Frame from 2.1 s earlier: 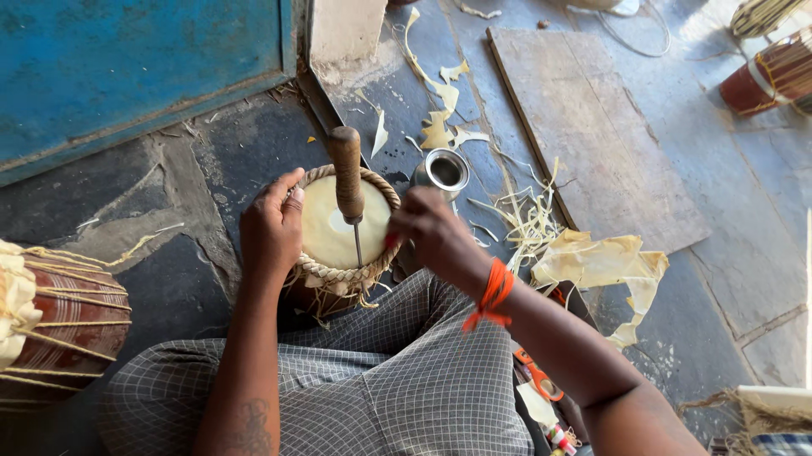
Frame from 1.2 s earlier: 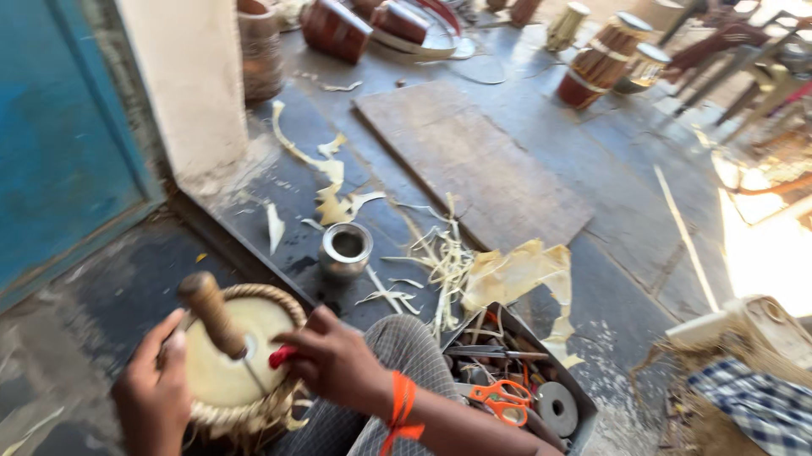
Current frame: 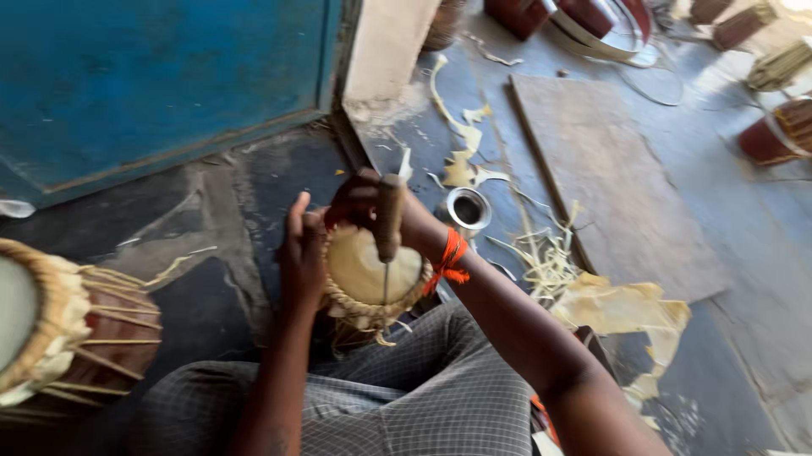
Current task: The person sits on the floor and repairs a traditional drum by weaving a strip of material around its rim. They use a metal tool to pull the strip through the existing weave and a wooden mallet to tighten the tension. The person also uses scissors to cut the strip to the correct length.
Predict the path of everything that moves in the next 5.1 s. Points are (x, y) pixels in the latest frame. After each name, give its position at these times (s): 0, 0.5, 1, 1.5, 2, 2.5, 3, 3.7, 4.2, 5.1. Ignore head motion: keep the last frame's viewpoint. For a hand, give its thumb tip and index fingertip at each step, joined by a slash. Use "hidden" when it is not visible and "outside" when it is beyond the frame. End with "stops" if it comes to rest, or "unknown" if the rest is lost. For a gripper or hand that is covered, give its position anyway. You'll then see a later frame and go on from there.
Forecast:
small red cloth: hidden (338, 223) (488, 128) (480, 168) (474, 197) (370, 203) (364, 208) (488, 181) (456, 40) (411, 286)
left hand: (311, 215)/(304, 194) (347, 228)/(318, 199) (337, 208)/(324, 188) (328, 219)/(318, 201) (357, 224)/(351, 197) (345, 233)/(336, 208) (346, 227)/(338, 210) (336, 225)/(334, 205) (321, 225)/(315, 204) (327, 229)/(322, 212)
right hand: (351, 223)/(335, 214) (358, 228)/(342, 220) (491, 148)/(482, 131) (464, 206)/(463, 202) (477, 199)/(471, 194) (382, 200)/(375, 189) (374, 212)/(365, 201) (483, 202)/(480, 199) (493, 62)/(490, 52) (408, 309)/(405, 286)

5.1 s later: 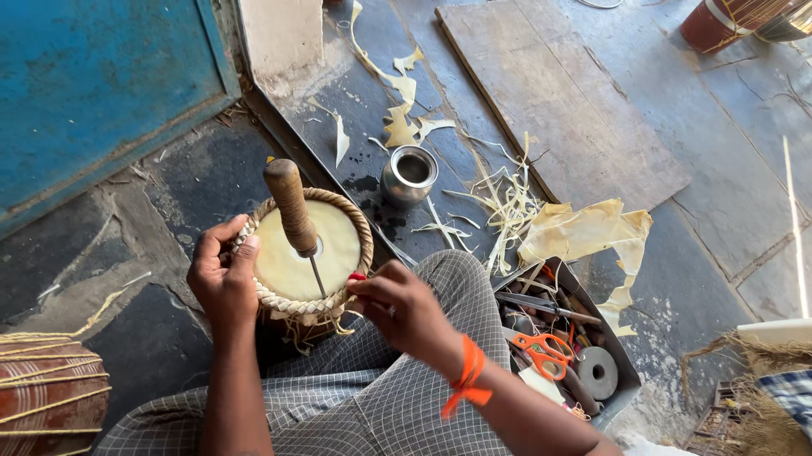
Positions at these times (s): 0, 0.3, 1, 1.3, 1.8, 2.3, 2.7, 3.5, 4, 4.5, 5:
small red cloth: (357, 280) (359, 276) (366, 268) (350, 299) (328, 189) (246, 229) (361, 259) (450, 252) (482, 249) stops
left hand: (253, 237)/(243, 220) (254, 238)/(241, 220) (258, 242)/(251, 225) (253, 241)/(247, 220) (243, 246)/(238, 230) (251, 245)/(219, 220) (244, 250)/(218, 230) (226, 242)/(207, 234) (218, 263)/(201, 252) (277, 345)/(270, 337) (251, 345)/(243, 344)
right hand: (359, 304)/(349, 282) (341, 226)/(327, 211) (364, 275)/(357, 267) (350, 315)/(345, 305) (331, 197)/(318, 181) (268, 209)/(252, 192) (373, 272)/(371, 263) (476, 252)/(478, 236) (461, 339)/(460, 312) (346, 376)/(330, 363) (496, 218)/(492, 213)

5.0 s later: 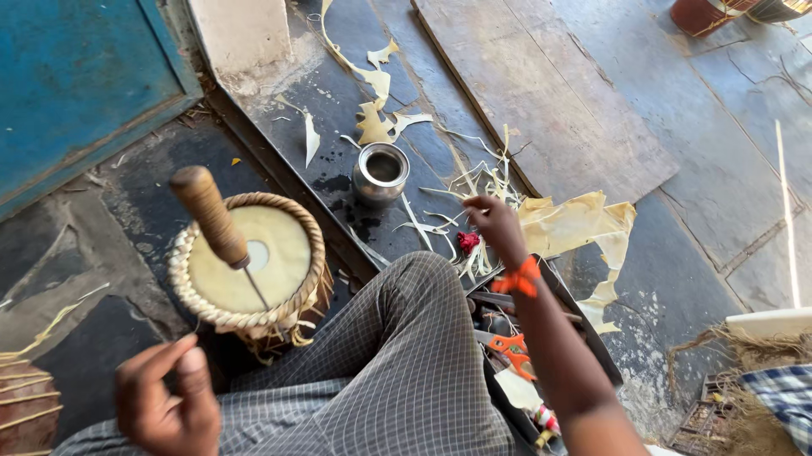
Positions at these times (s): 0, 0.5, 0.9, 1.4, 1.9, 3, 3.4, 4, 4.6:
long pale rawhide strip: hidden hidden (554, 144) (511, 172) (487, 148) (416, 262) (274, 357) outside outside
left hand: (196, 348)/(189, 347) (155, 357)/(153, 363) (144, 351)/(139, 351) (156, 331)/(157, 333) (159, 330)/(161, 331) (281, 348)/(277, 333) (278, 369)/(285, 361) (295, 415)/(308, 417) (333, 397)/(322, 365)
right hand: (471, 209)/(467, 205) (461, 182)/(460, 182) (560, 140)/(563, 140) (505, 174)/(512, 174) (477, 153)/(478, 150) (406, 244)/(402, 222) outside (320, 369)/(329, 357) (334, 368)/(345, 378)

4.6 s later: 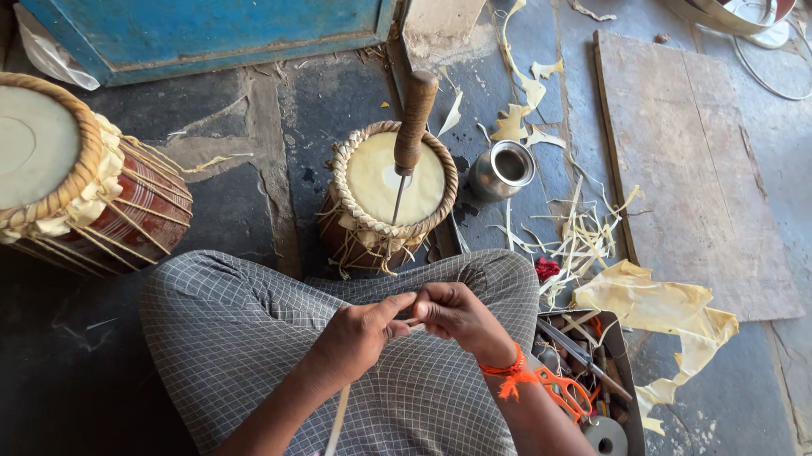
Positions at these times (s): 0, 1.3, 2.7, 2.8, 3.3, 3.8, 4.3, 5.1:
wooden-handled metal awl: (410, 137) (410, 137) (427, 142) (415, 148) (429, 113) hidden hidden (426, 416)
long pale rawhide strip: (348, 383) (356, 341) hidden hidden hidden (409, 256) (409, 256) (384, 258)
left hand: (404, 328)/(407, 297) (371, 254)/(367, 256) (381, 261)/(404, 228) (393, 261)/(411, 229) (392, 245)/(407, 230) (400, 223)/(421, 203) (378, 242)/(369, 224) (399, 275)/(406, 277)
right hand: (417, 305)/(420, 319) (442, 262)/(440, 279) (433, 106)/(423, 82) (418, 122)/(424, 91) (454, 38)/(417, 30) (553, 58)/(557, 58) (446, 413)/(417, 386) (432, 218)/(439, 190)

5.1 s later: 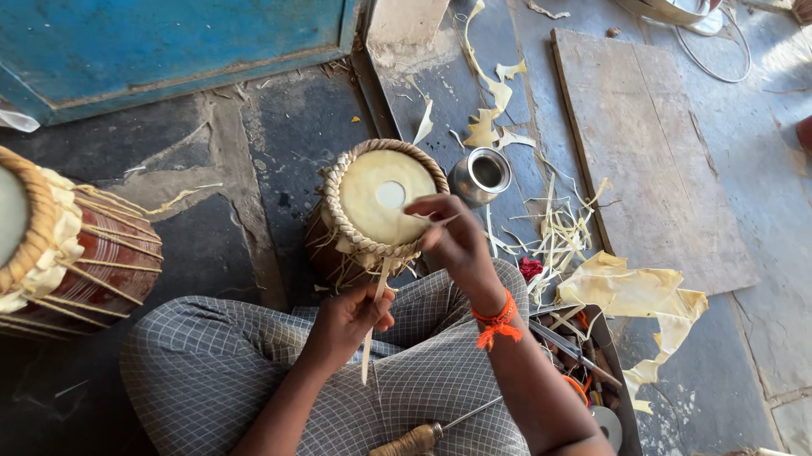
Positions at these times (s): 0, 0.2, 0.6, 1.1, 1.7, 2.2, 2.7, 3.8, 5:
long pale rawhide strip: (377, 298) (382, 293) (393, 274) (393, 266) (420, 242) (419, 248) (446, 246) (445, 268) (471, 282)
left hand: (386, 300)/(393, 299) (385, 303)/(393, 297) (378, 301)/(386, 297) (367, 299)/(374, 291) (375, 284)/(380, 279) (381, 282)/(386, 288) (374, 288)/(383, 290) (377, 294)/(378, 292) (355, 275)/(363, 274)
right hand: (416, 243)/(419, 213) (386, 245)/(405, 194) (397, 243)/(404, 232) (410, 252)/(408, 224) (414, 216)/(403, 224) (421, 226)/(420, 235) (385, 238)/(385, 209) (396, 270)/(418, 235) (418, 246)/(413, 238)

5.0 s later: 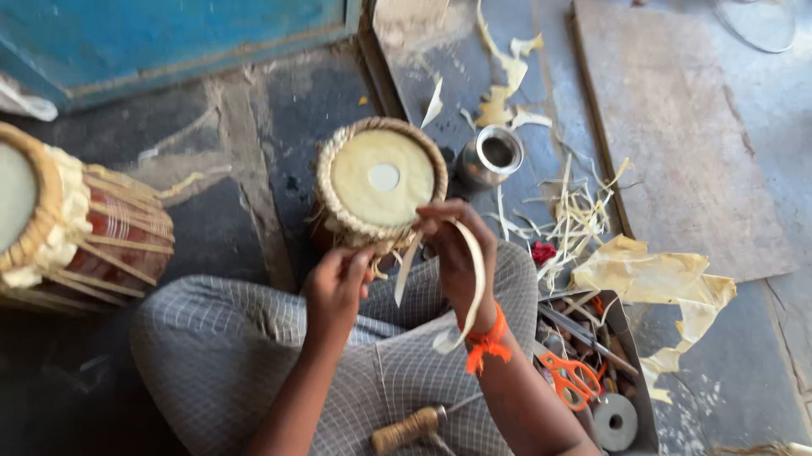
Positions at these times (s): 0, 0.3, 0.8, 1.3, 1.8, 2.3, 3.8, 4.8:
long pale rawhide strip: (475, 253) (461, 283) (430, 332) (400, 318) (408, 325) (412, 317) (375, 311) (356, 314)
left hand: (365, 251)/(374, 251) (403, 300)/(402, 297) (369, 307)/(369, 292) (368, 336)/(347, 316) (401, 350)/(394, 346) (269, 285)/(268, 283) (377, 309)/(374, 319) (360, 313)/(354, 314)
right hand: (427, 221)/(422, 213) (409, 255)/(408, 241) (478, 320)/(443, 305) (423, 361)/(425, 307) (410, 364)/(409, 320) (439, 359)/(443, 305) (416, 382)/(410, 378) (595, 297)/(599, 286)

